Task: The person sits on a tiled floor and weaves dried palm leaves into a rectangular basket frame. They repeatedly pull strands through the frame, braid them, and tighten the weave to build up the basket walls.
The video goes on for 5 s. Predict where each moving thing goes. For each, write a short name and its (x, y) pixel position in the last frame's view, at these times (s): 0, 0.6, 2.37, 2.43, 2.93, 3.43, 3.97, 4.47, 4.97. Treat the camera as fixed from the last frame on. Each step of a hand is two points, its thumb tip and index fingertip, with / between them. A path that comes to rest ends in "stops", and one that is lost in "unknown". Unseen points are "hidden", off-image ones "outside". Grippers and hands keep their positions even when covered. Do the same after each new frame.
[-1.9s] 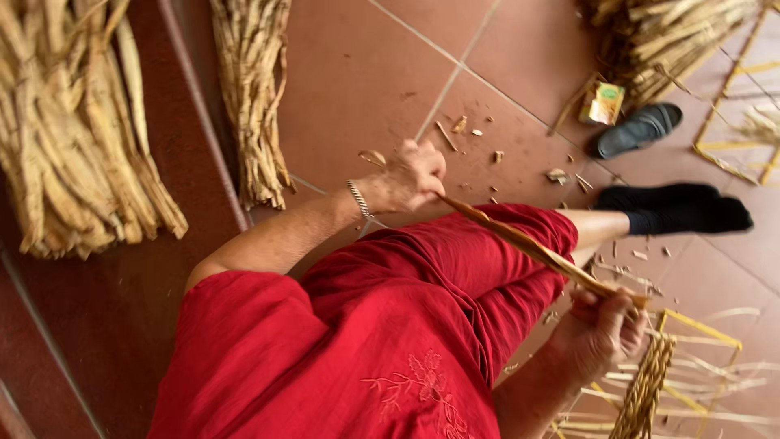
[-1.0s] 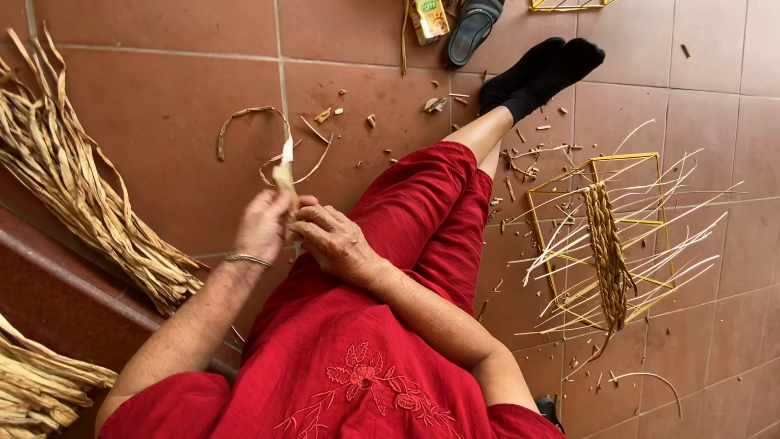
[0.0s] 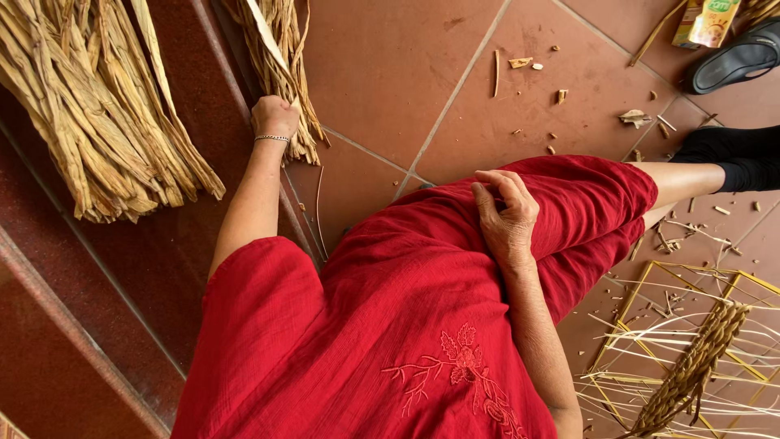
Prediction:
broad dried leaf strip: (266, 37) (269, 83) hidden hidden hidden hidden hidden hidden hidden
tied bundle of thin pale sticks: hidden hidden outside outside outside (667, 423) (675, 429) stops
left hand: (296, 102)/(300, 113) (324, 143)/(295, 109) (616, 148)/(625, 149) (624, 151)/(633, 150) (629, 160)/(634, 156) (623, 187)/(626, 182) (649, 180)/(657, 173) (603, 171)/(618, 165) (645, 167)/(659, 162)
right hand: (475, 183)/(481, 173) (520, 248)/(527, 241) outside outside outside (653, 418)/outside outside unknown

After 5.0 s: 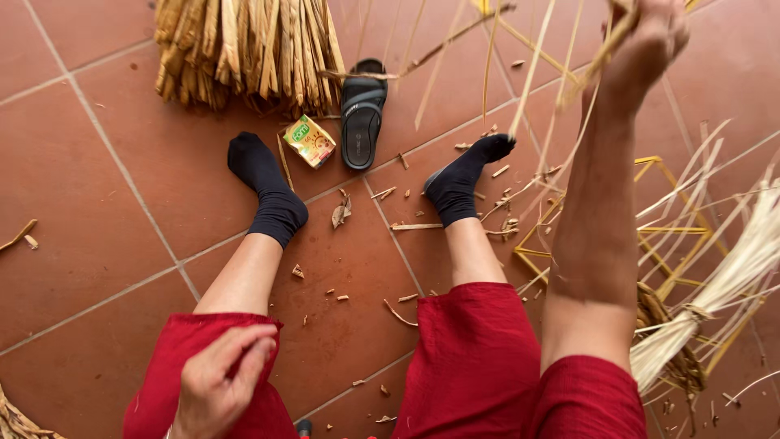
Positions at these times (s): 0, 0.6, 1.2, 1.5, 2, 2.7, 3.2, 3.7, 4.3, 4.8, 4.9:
yellow wire basket frame with bare ribs: (524, 43) (365, 235) (353, 358) (384, 362) (398, 378) (396, 431) stops
short brown leaf tie: hidden (381, 203) (477, 396) (397, 342) (411, 343) (404, 371) (401, 345) (405, 348) (411, 334) (269, 327) (271, 362)
left hand: (263, 341)/(265, 328) (30, 420)/(110, 352) outside outside outside (383, 396)/(388, 389) (416, 361)/(407, 357) (393, 362)/(394, 359) (381, 351)/(381, 350) (263, 391)/(237, 349) outside/(211, 426)
right hand: outside/(662, 8) (619, 359)/(595, 374) (563, 402)/(554, 376) (547, 436)/(531, 417) outside (429, 386)/(433, 382) (407, 354)/(416, 360) (431, 351)/(433, 359) (441, 330)/(440, 340) (530, 388)/(501, 379) outside/(527, 409)

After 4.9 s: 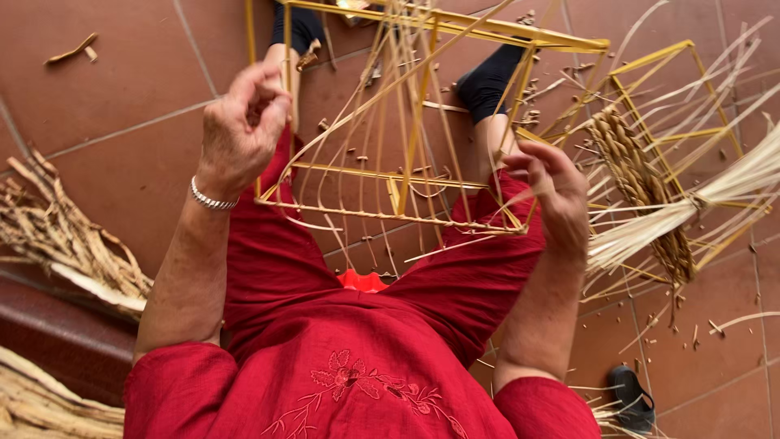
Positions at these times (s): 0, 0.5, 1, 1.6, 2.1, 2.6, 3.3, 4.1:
yellow wire basket frame with bare ribs: (412, 119) (405, 128) (403, 132) (403, 128) (403, 117) (407, 105) (390, 113) (390, 113)
thin pale split strand: hidden hidden hidden hidden hidden (292, 23) outside outside
left hand: (289, 103)/(278, 68) (273, 153)/(269, 152) (243, 141)/(222, 112) (257, 143)/(245, 117) (244, 139)/(249, 132) (278, 139)/(288, 132) outside outside
right hand: (527, 165)/(522, 140) (496, 186)/(490, 183) (498, 218)/(549, 211) (430, 185)/(436, 179) (376, 182)/(373, 174) outside outside outside

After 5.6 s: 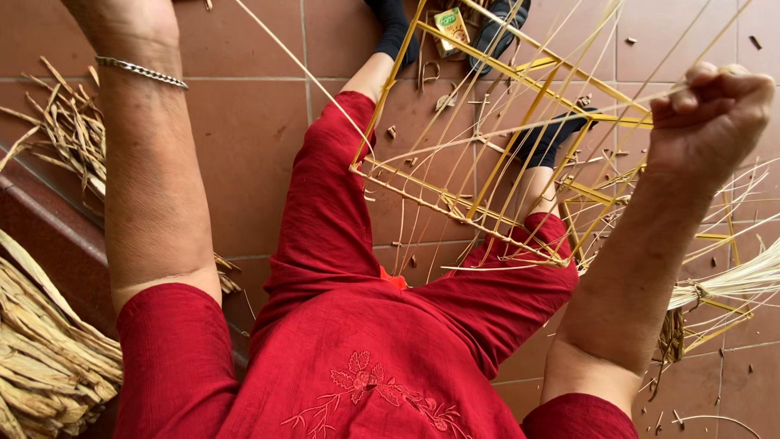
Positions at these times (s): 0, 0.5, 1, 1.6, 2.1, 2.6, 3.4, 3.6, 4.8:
yellow wire basket frame with bare ribs: (500, 140) (500, 140) (512, 127) (515, 129) (513, 131) (513, 130) (499, 136) stops
thin pale split strand: (536, 124) (534, 115) (505, 96) (400, 108) (396, 115) (396, 133) (381, 162) (379, 170) (386, 185)
right hand: (737, 75)/(732, 76) (766, 50)/(737, 56) outside (398, 111)/(399, 105) (392, 117)/(400, 118) (419, 127)/(421, 120) (373, 179)/(376, 182) (380, 184)/(380, 187) (389, 182)/(388, 189)

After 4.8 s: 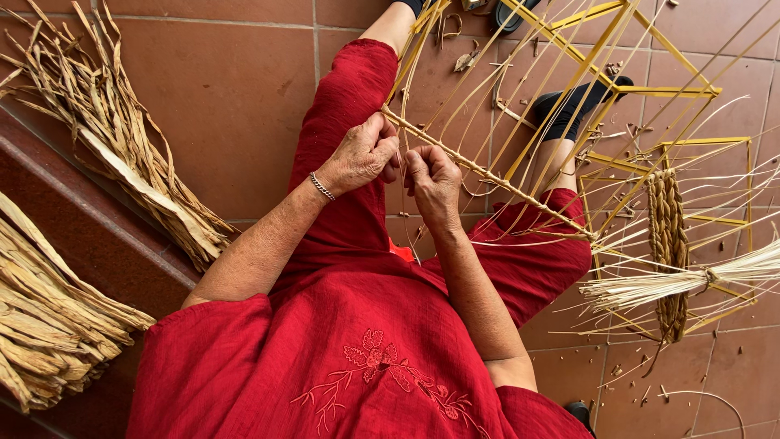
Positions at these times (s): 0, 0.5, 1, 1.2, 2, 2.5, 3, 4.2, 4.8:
yellow wire basket frame with bare ribs: (548, 100) (548, 100) (548, 100) (548, 100) (548, 100) (548, 100) (548, 100) (531, 130) (462, 188)
thin pale split strand: (405, 152) (395, 177) (391, 190) (395, 197) (390, 202) (414, 194) (398, 195) (445, 290) outside
left hand: (394, 137)/(393, 141) (395, 171)/(393, 174) (392, 160)/(388, 161) (390, 172)/(389, 170) (368, 191)/(369, 191) (352, 202)/(353, 205) (363, 166)/(352, 171) (392, 142)/(396, 143) (331, 136)/(337, 138)
right hand: (409, 149)/(407, 157) (395, 181)/(395, 183) (392, 197)/(395, 188) (386, 212)/(387, 216) (371, 237)/(377, 227) (404, 219)/(402, 222) (405, 233)/(406, 235) (513, 405)/(522, 411) outside

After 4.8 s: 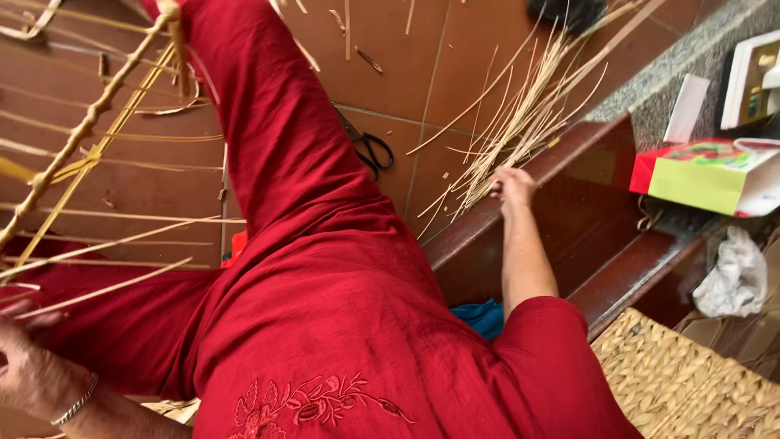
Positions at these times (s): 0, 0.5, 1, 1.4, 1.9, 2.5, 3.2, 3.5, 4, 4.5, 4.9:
yellow wire basket frame with bare ribs: (85, 128) (38, 135) outside outside outside outside outside outside outside outside outside
thin pale split strand: (555, 110) (513, 106) hidden hidden hidden hidden hidden hidden hidden hidden hidden
left hand: outside/(9, 300) (3, 292)/outside outside outside outside outside outside outside outside outside outside
right hand: (494, 159)/(496, 157) (437, 164)/(452, 171) (263, 25)/(259, 14) (142, 164)/(122, 155) (5, 27)/outside (20, 35)/outside outside outside outside outside outside

